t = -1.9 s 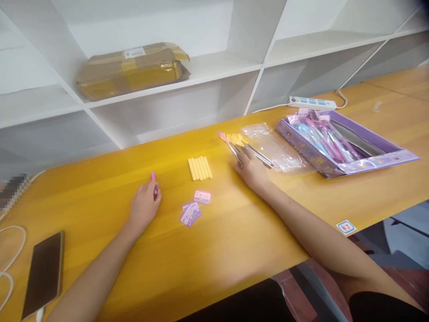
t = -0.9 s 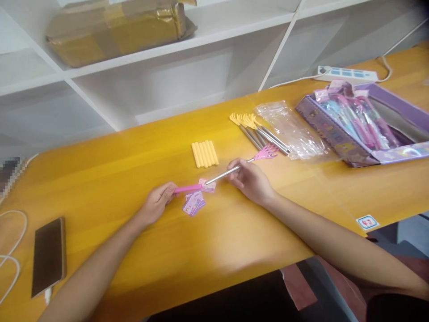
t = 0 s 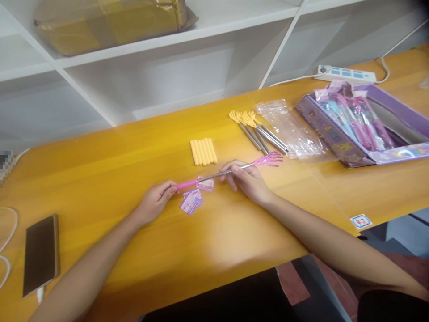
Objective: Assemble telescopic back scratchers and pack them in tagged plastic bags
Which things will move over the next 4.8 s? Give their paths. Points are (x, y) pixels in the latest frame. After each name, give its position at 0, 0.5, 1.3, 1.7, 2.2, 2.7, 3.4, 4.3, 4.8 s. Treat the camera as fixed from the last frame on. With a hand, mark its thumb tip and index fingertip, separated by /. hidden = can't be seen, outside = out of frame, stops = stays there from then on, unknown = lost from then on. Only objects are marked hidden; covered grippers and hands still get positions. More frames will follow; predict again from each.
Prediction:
pink handle grip: (186, 184) (182, 180) (183, 182) (188, 187) (191, 187) (188, 188) (177, 199) (99, 205) (112, 208)
telescopic rod with pink claw: (240, 167) (232, 159) (232, 162) (226, 172) (219, 176) (218, 175) (204, 195) (239, 180) (235, 180)
left hand: (176, 187)/(177, 195) (171, 184)/(173, 191) (174, 184)/(175, 192) (179, 189)/(182, 197) (182, 190)/(186, 196) (178, 189)/(183, 192) (180, 202)/(186, 199) (104, 207)/(112, 199) (116, 213)/(124, 203)
right hand: (232, 166)/(221, 172) (251, 149)/(239, 153) (249, 149)/(240, 159) (235, 163)/(224, 174) (222, 170)/(210, 181) (224, 172)/(218, 175) (215, 193)/(208, 192) (363, 153)/(370, 162) (338, 158)/(339, 155)

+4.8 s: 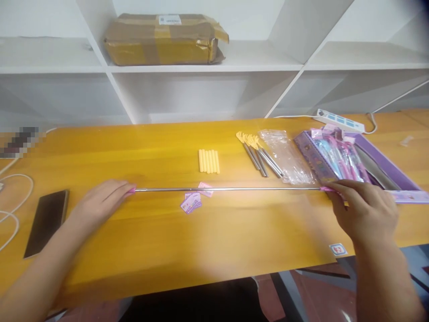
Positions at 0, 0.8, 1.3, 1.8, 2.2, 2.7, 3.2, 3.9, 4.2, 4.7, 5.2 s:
pink handle grip: (126, 191) (143, 182) (181, 168) (182, 174) (183, 175) (181, 175) (155, 157) (123, 142) (124, 143) (123, 143) (119, 149)
telescopic rod with pink claw: (235, 189) (223, 175) (201, 167) (205, 175) (204, 175) (201, 174) (210, 155) (234, 146) (231, 146) (224, 147) (217, 150)
left hand: (128, 196)/(137, 189) (141, 187)/(151, 182) (182, 171)/(183, 172) (181, 179)/(190, 175) (181, 181)/(187, 179) (179, 177)/(185, 178) (150, 157)/(162, 157) (120, 142)/(131, 144) (130, 145)/(132, 146) (127, 146)/(127, 149) (123, 153)/(117, 155)
right hand: (324, 188)/(325, 186) (289, 172)/(285, 171) (214, 166)/(210, 168) (210, 177)/(206, 173) (207, 178)/(206, 174) (209, 176)/(207, 175) (249, 155)/(249, 155) (317, 141)/(324, 150) (308, 146)/(314, 151) (302, 152)/(301, 152) (292, 152)/(291, 153)

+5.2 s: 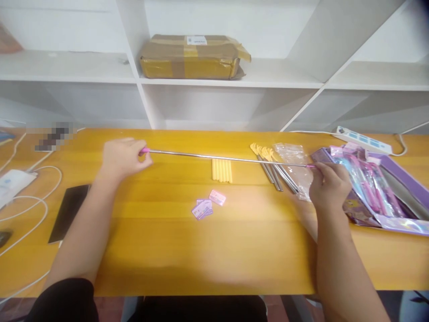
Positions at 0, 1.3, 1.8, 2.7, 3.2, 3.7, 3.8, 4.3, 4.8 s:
pink handle grip: (142, 150) (179, 167) (180, 167) (179, 169) (168, 161) (148, 158) (148, 158) (146, 158) (175, 166)
telescopic rod with pink claw: (233, 159) (202, 166) (202, 167) (201, 169) (202, 162) (246, 171) (247, 172) (245, 169) (235, 167)
left hand: (145, 154)/(139, 156) (181, 170)/(174, 171) (180, 170)/(174, 171) (179, 173)/(173, 174) (166, 165)/(161, 166) (148, 162)/(143, 163) (148, 162)/(142, 163) (147, 162)/(143, 164) (180, 171)/(172, 174)
right hand: (311, 168)/(309, 168) (206, 167)/(206, 167) (208, 169)/(208, 171) (208, 171)/(210, 174) (228, 165)/(226, 166) (347, 190)/(340, 188) (350, 191)/(341, 188) (345, 187)/(337, 184) (286, 173)/(274, 172)

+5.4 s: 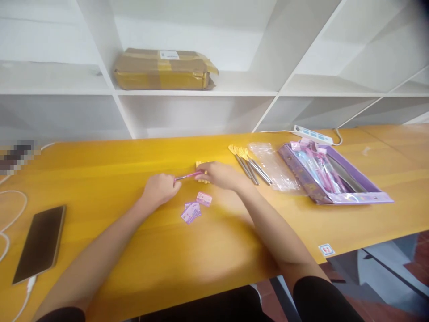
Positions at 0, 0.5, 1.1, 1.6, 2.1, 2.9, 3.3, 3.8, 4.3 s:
pink handle grip: (172, 181) (166, 178) (160, 171) (180, 169) (165, 161) (189, 139) (218, 125) (203, 132) (200, 133)
telescopic rod with pink claw: (191, 175) (184, 174) (165, 141) (179, 132) (152, 120) (155, 126) (181, 115) (158, 133) (155, 136)
clear plastic bag: (273, 165) (283, 150) (292, 136) (215, 116) (225, 140) (194, 126) (115, 119) (85, 123) (93, 126)
left hand: (174, 181)/(169, 186) (169, 179)/(165, 184) (171, 161)/(167, 147) (194, 159)/(188, 160) (179, 149)/(169, 152) (166, 146)/(160, 144) (126, 129)/(102, 127) (107, 124)/(82, 133) (114, 127)/(98, 136)

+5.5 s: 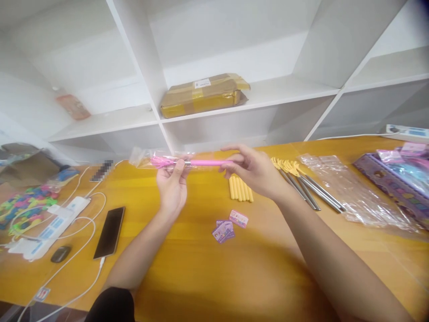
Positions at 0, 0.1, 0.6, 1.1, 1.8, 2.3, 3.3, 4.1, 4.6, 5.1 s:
pink handle grip: (208, 163) (206, 164) (199, 169) (194, 169) (195, 170) (205, 177) (203, 172) stops
telescopic rod with pink claw: (169, 162) (166, 162) (157, 161) (158, 158) (167, 154) (179, 154) (172, 148) (172, 145) (169, 143) (177, 144)
clear plastic bag: (162, 159) (154, 156) (164, 160) (174, 161) (181, 163) (191, 165) (180, 154) (181, 151) (177, 148) (179, 146)
left hand: (184, 159)/(182, 160) (188, 161)/(184, 161) (198, 166)/(192, 165) (205, 168)/(199, 167) (193, 161)/(183, 153) (197, 162)/(193, 153) (218, 182)/(209, 172) (218, 183)/(211, 165) (214, 182)/(209, 165) (217, 186)/(215, 166)
right hand: (222, 164)/(221, 153) (220, 167)/(219, 155) (220, 170)/(217, 166) (214, 174)/(211, 172) (227, 186)/(210, 166) (223, 184)/(223, 185) (216, 174)/(214, 171) (210, 179)/(218, 183) (217, 169)/(219, 176) (208, 180)/(221, 185)

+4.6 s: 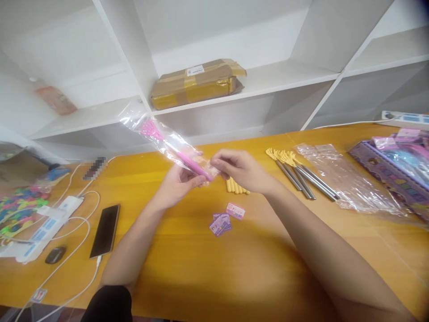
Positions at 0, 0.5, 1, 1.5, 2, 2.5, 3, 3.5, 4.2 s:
pink handle grip: (194, 166) (196, 168) (204, 190) (208, 247) (209, 263) (209, 263) (208, 272) (206, 282) (206, 273)
telescopic rod with pink claw: (158, 137) (167, 138) (185, 158) (200, 208) (203, 218) (203, 218) (205, 225) (203, 233) (208, 228)
clear plastic bag: (167, 142) (169, 139) (187, 162) (201, 215) (205, 233) (208, 234) (207, 241) (204, 250) (208, 250)
pink paper tag: (235, 211) (235, 211) (235, 211) (235, 211) (235, 211) (235, 208) (225, 200) (206, 208) (212, 178)
left hand: (208, 177)/(203, 158) (211, 181)/(209, 160) (208, 202)/(213, 184) (210, 259)/(217, 248) (195, 197)/(195, 196) (201, 192)/(199, 193) (205, 197)/(204, 196) (201, 194)/(200, 204) unknown
right hand: (210, 162)/(214, 170) (201, 175)/(215, 179) (209, 193)/(216, 202) (218, 255)/(223, 265) (223, 271)/(231, 269) (238, 211)/(243, 207) (233, 208)/(235, 209) (217, 208)/(213, 209) (214, 182)/(214, 180)

